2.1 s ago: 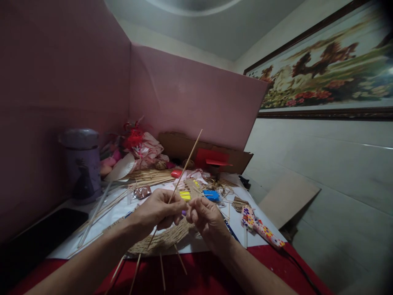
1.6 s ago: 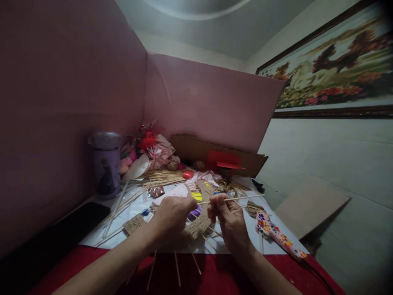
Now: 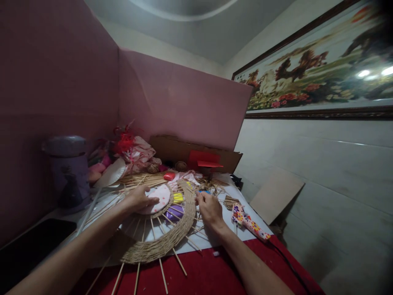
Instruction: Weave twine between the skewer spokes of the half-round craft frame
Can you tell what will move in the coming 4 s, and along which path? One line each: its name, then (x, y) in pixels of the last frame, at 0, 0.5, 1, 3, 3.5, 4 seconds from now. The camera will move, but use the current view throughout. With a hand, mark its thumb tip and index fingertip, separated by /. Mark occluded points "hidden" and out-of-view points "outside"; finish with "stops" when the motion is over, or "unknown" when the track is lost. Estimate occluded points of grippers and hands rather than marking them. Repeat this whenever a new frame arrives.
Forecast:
half-round woven twine and skewer frame: (158, 220) (154, 218) (149, 195) hidden (159, 198) (169, 208)
left hand: (157, 199)/(150, 191) (154, 192)/(150, 188) (140, 179)/(141, 176) unknown
right hand: (198, 191)/(196, 202) (208, 180)/(206, 186) (205, 182)/(201, 191) (199, 187)/(187, 192) (194, 193)/(186, 200) (197, 193)/(197, 197)

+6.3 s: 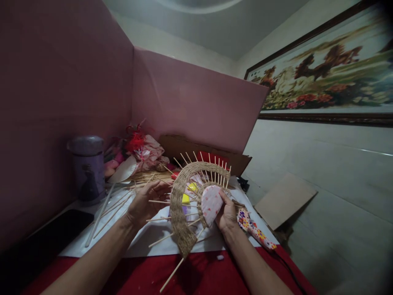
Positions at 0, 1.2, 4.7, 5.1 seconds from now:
half-round woven twine and skewer frame: (196, 201) (201, 174) (174, 206) (167, 206)
left hand: (161, 182)/(172, 184) (183, 199)/(185, 199) (161, 183)/(164, 180) (156, 182)/(160, 179)
right hand: (219, 189)/(218, 189) (206, 193)/(206, 192) (192, 207)/(188, 209) (198, 207)/(196, 210)

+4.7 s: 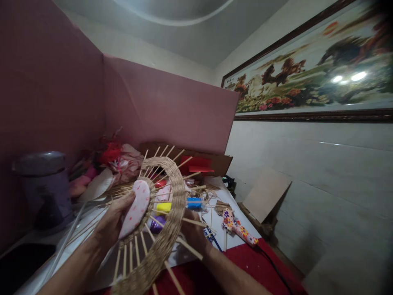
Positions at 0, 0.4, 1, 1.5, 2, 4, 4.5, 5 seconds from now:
half-round woven twine and skewer frame: (154, 220) (145, 221) (145, 222) (144, 223) (144, 224) hidden (143, 228) (143, 228)
short piece of twine: hidden hidden hidden hidden hidden hidden (198, 191) (201, 171)
right hand: (172, 218)/(169, 221) (177, 217)/(176, 221) (176, 223)/(169, 221) (174, 225)/(171, 223) (173, 225)/(173, 226) (228, 189)/(227, 192) (200, 190)/(198, 190) (204, 168)/(205, 169)

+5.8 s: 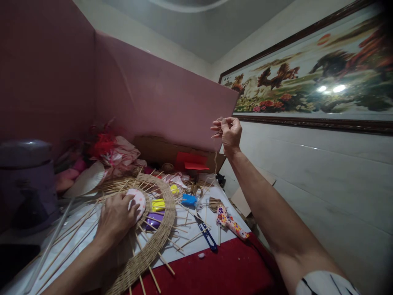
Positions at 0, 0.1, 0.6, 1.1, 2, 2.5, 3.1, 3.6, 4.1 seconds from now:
short piece of twine: (216, 152) (214, 149) (192, 183) hidden hidden hidden hidden hidden hidden
ball of jute twine: hidden hidden hidden (133, 171) (128, 188) (2, 96) (37, 150) (118, 198) (110, 186)
left hand: (135, 203)/(134, 200) (135, 203)/(134, 200) (129, 203)/(128, 199) (134, 208)/(135, 201) (135, 187)/(133, 174) (14, 91)/outside (49, 142)/(41, 140) (125, 186)/(121, 187) (123, 184)/(116, 183)
right hand: (222, 118)/(224, 120) (216, 120)/(218, 123) (189, 173)/(189, 175) (140, 173)/(140, 169) (128, 198)/(132, 178) (121, 154)/(120, 157) (177, 139)/(177, 145) (215, 172)/(217, 176) (212, 169)/(211, 175)

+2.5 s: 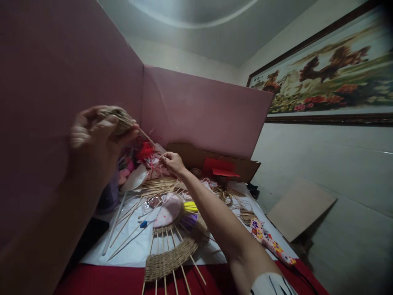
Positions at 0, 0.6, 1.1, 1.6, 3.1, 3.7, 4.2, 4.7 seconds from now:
ball of jute twine: (117, 123) (123, 154) (160, 193) (154, 183) (155, 196) stops
left hand: (117, 118)/(107, 109) (126, 148)/(121, 147) (163, 184)/(161, 185) (162, 182)/(156, 182) (195, 200)/(195, 201) (172, 181)/(173, 187) (208, 232)/(225, 234) (167, 179)/(172, 182)
right hand: (161, 157)/(160, 160) (207, 144)/(206, 151) (249, 179)/(251, 184) (245, 176)/(244, 181) (196, 201)/(195, 206) (200, 201)/(200, 209) (200, 205)/(197, 208) (209, 197)/(208, 200)

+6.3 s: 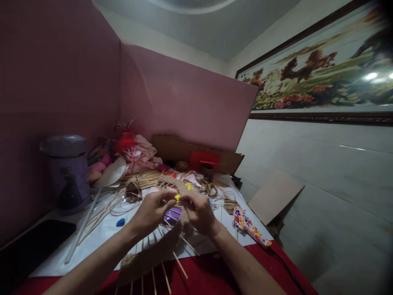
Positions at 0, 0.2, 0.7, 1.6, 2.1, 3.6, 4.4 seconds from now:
left hand: (174, 200)/(177, 200) (177, 201)/(174, 209) (174, 200)/(170, 205) (175, 199)/(167, 209) (175, 200)/(167, 210) (175, 201)/(172, 207) (175, 202)/(173, 207)

